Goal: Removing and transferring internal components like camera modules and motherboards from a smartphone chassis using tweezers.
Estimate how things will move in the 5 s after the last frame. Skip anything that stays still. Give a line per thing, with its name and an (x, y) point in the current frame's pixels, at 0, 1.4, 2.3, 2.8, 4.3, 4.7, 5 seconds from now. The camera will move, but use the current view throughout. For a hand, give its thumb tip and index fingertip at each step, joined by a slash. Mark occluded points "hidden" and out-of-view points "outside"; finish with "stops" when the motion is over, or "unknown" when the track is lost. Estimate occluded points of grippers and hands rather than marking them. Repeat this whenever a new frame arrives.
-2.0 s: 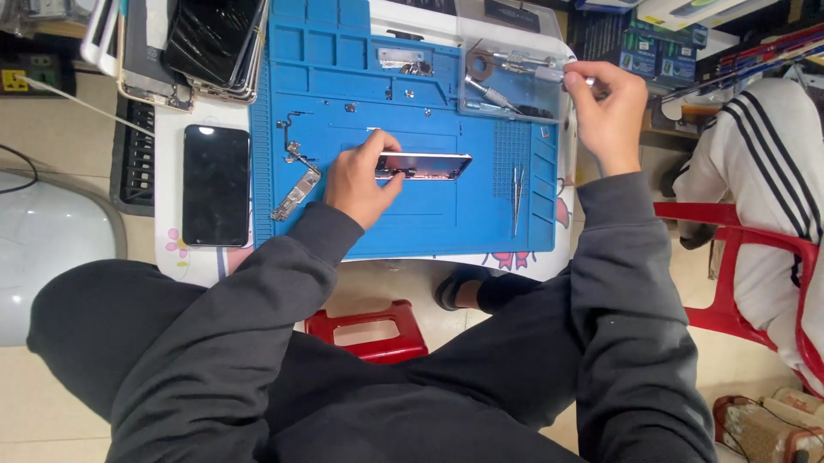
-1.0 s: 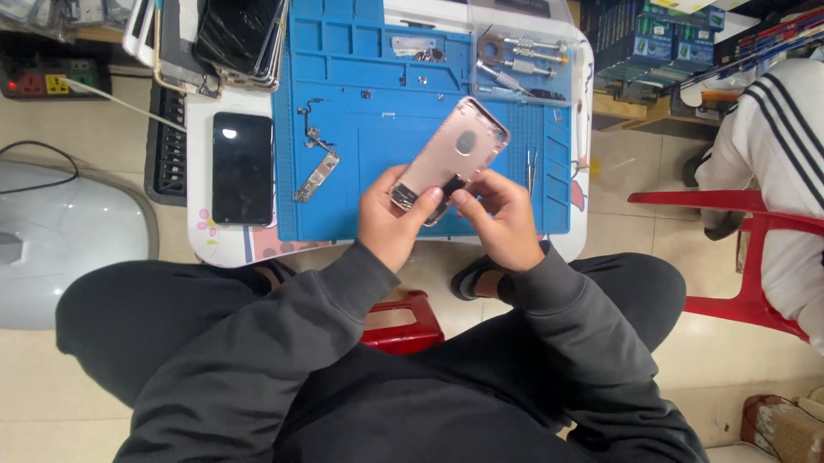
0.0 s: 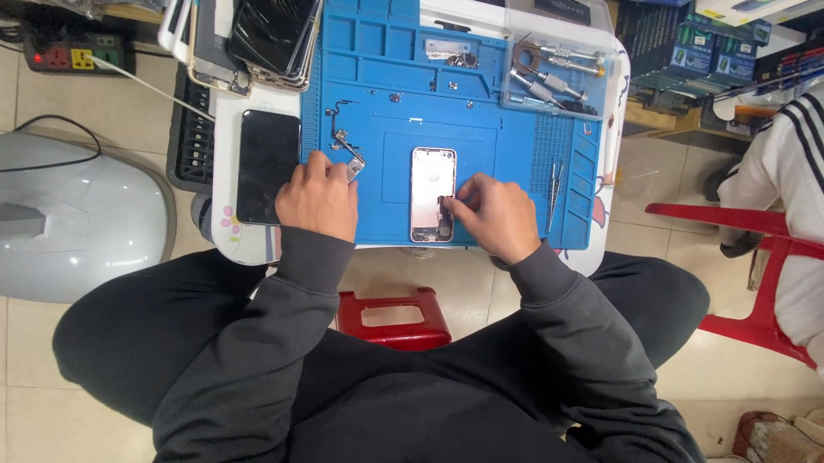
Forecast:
rose-gold phone chassis: (433, 194) (445, 190) (431, 183) (433, 175) stops
curved metal tweezers: (554, 195) (561, 181) (589, 138) (538, 159) (520, 161) (508, 168) (487, 176)
thin black flex cable: (336, 116) (336, 116) (336, 116) (344, 101) (400, 163) (416, 186) (401, 167)
left hand: (354, 183)/(340, 173) (415, 207)/(417, 208) (442, 211)/(426, 203) (319, 122)/(326, 126) (403, 148)/(397, 147) (416, 177)/(412, 178) (410, 194)/(402, 195)
right hand: (449, 202)/(463, 200) (551, 194)/(563, 198) (574, 153)/(573, 148) (541, 166)/(543, 164) (528, 169)/(523, 164) (518, 178)/(510, 176) (498, 190)/(495, 185)

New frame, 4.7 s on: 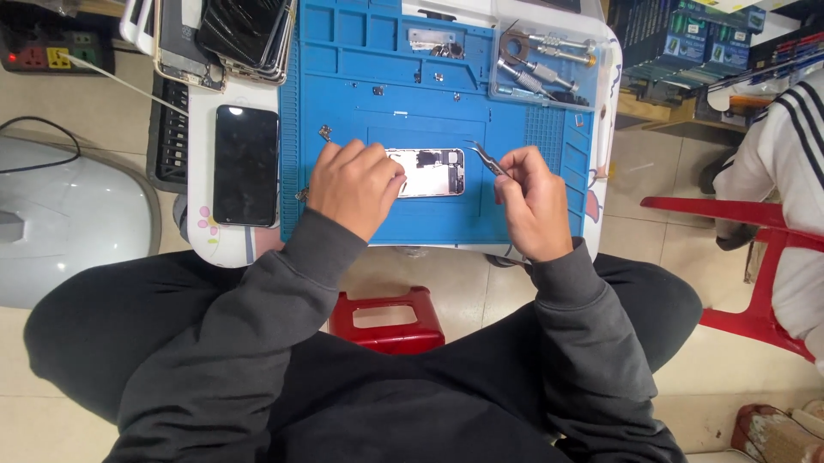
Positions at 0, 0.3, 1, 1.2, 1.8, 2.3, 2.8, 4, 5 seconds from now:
curved metal tweezers: (492, 163) (472, 172) (442, 162) (438, 164) (439, 173) (430, 183) (436, 179) (458, 179) (415, 187)
thin black flex cable: (400, 184) (385, 165) (384, 171) (387, 183) (400, 173) (397, 173) (409, 161) (419, 179) (379, 176)
left hand: (400, 175)/(396, 176) (395, 193)/(387, 194) (392, 193)/(383, 193) (391, 195)/(383, 193) (380, 186)/(375, 184) (395, 194)/(388, 195) (394, 174)/(394, 143) (415, 175)/(415, 172) (373, 175)/(369, 165)
right hand: (506, 174)/(497, 172) (485, 186)/(482, 182) (443, 169)/(442, 162) (444, 171)/(445, 162) (440, 178)/(441, 172) (432, 183)/(434, 183) (442, 183)/(442, 180) (427, 189)/(423, 180) (405, 190)/(406, 186)

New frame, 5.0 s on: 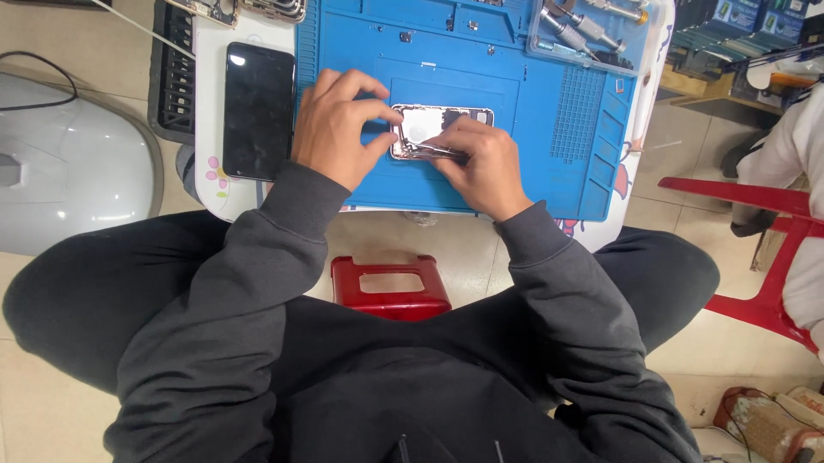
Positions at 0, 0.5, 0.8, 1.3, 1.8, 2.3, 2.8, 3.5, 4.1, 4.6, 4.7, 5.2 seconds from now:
left hand: (396, 134)/(393, 122) (401, 165)/(392, 145) (404, 162)/(391, 144) (407, 159)/(400, 151) (405, 157)/(398, 152) (404, 157)/(400, 149) (405, 156)/(399, 149) (404, 158)/(400, 147) (401, 158)/(402, 151) (397, 157)/(402, 148) (399, 158)/(402, 144) (400, 160)/(396, 148)
right hand: (429, 153)/(431, 148) (424, 152)/(424, 147) (417, 155)/(424, 151) (417, 161)/(420, 155) (427, 155)/(422, 149) (439, 150)/(431, 147) (440, 149)/(437, 150) (449, 156)/(430, 156) (443, 163)/(424, 156) (436, 164)/(421, 154) (432, 162)/(424, 154) (428, 159)/(427, 155)

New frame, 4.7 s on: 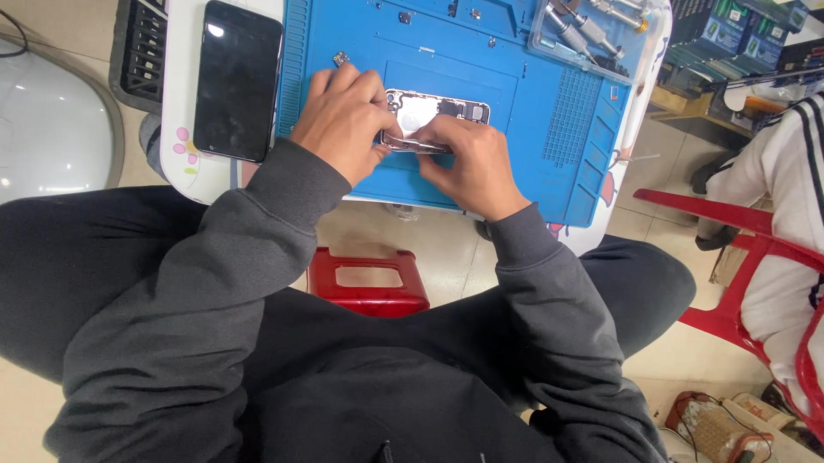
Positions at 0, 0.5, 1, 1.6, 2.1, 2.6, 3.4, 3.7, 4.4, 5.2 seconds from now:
curved metal tweezers: (422, 147) (427, 145) (415, 147) (412, 147) (405, 173) (408, 166) (428, 161) (430, 160) (433, 169) (430, 172)
right hand: (426, 153)/(419, 145) (423, 150)/(422, 146) (421, 155)/(412, 153) (423, 158)/(410, 151) (413, 153)/(414, 166) (418, 157)/(414, 161) (439, 162)/(432, 157) (441, 162)/(436, 159) (449, 166)/(443, 165) (451, 167)/(443, 171)

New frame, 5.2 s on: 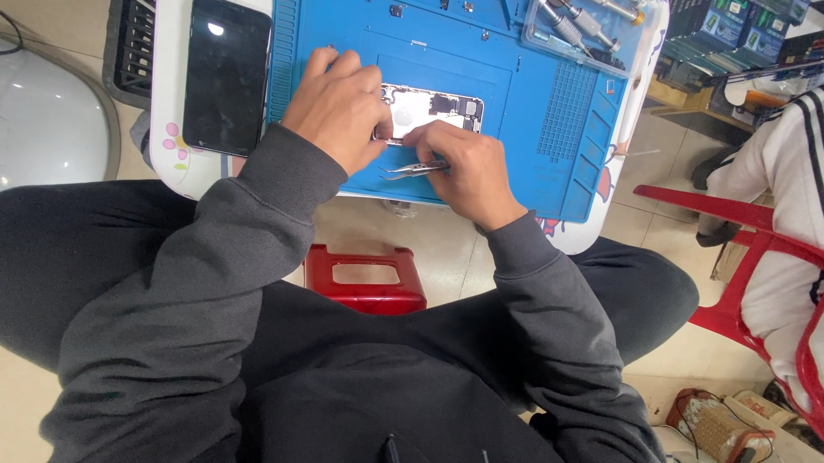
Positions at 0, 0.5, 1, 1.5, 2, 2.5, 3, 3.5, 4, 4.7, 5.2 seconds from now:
rose-gold phone chassis: (429, 117) (430, 119) (431, 117) (432, 118) (427, 119) (435, 120) (447, 130) (445, 128) (437, 114) stops
curved metal tweezers: (422, 167) (426, 165) (429, 161) (435, 164) (474, 97) (478, 96) (473, 131) (495, 147) (489, 177) (606, 148) (623, 155)
thin black flex cable: hidden hidden hidden hidden hidden (396, 118) (397, 132) (398, 146) (400, 132) hidden hidden
left hand: (387, 136)/(379, 135) (389, 140)/(384, 135) (392, 141)/(388, 137) (379, 116)/(377, 141) (391, 135)/(387, 140) (394, 140)/(374, 135) (400, 136)/(429, 111) (405, 136)/(426, 108) (406, 138)/(430, 88) (411, 134)/(433, 83) (413, 135)/(438, 88)
right hand: (445, 162)/(435, 165) (440, 162)/(434, 165) (443, 164)/(434, 162) (437, 158)/(441, 164) (473, 100)/(465, 95) (495, 109)/(491, 95) (495, 134)/(484, 126) (502, 167)/(487, 168) (474, 184)/(494, 152) (588, 135)/(588, 133) (608, 138)/(607, 131)

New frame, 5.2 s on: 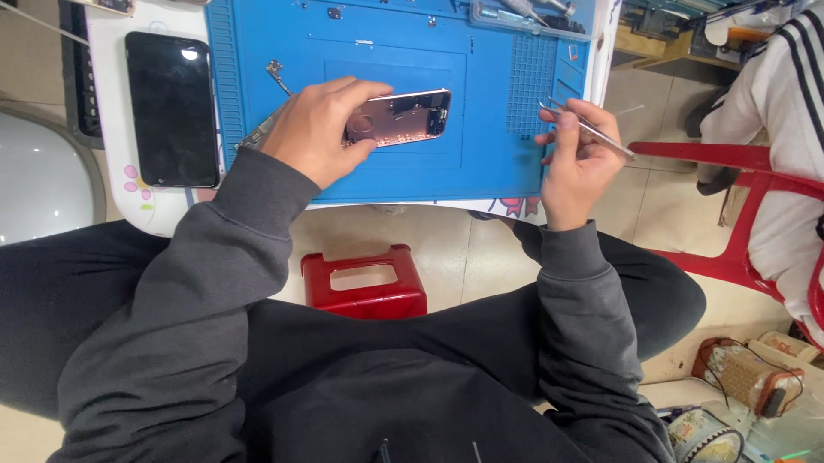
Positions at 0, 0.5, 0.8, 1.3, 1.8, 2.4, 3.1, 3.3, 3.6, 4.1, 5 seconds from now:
curved metal tweezers: (587, 127) (560, 130) (547, 131) (543, 129) (551, 121) (555, 114) (453, 153) (440, 150) stops
left hand: (372, 141)/(388, 89) (366, 142)/(386, 92) (365, 139)/(388, 95) (367, 140)/(386, 96) (366, 141)/(385, 97) (366, 141)/(385, 97) (369, 142)/(386, 101) stops
right hand: (569, 113)/(568, 105) (533, 118)/(531, 114) (529, 118)/(524, 116) (524, 117)/(520, 113) (527, 113)/(525, 111) (525, 106)/(522, 108) (422, 149)/(416, 150) (407, 147)/(403, 146) stops

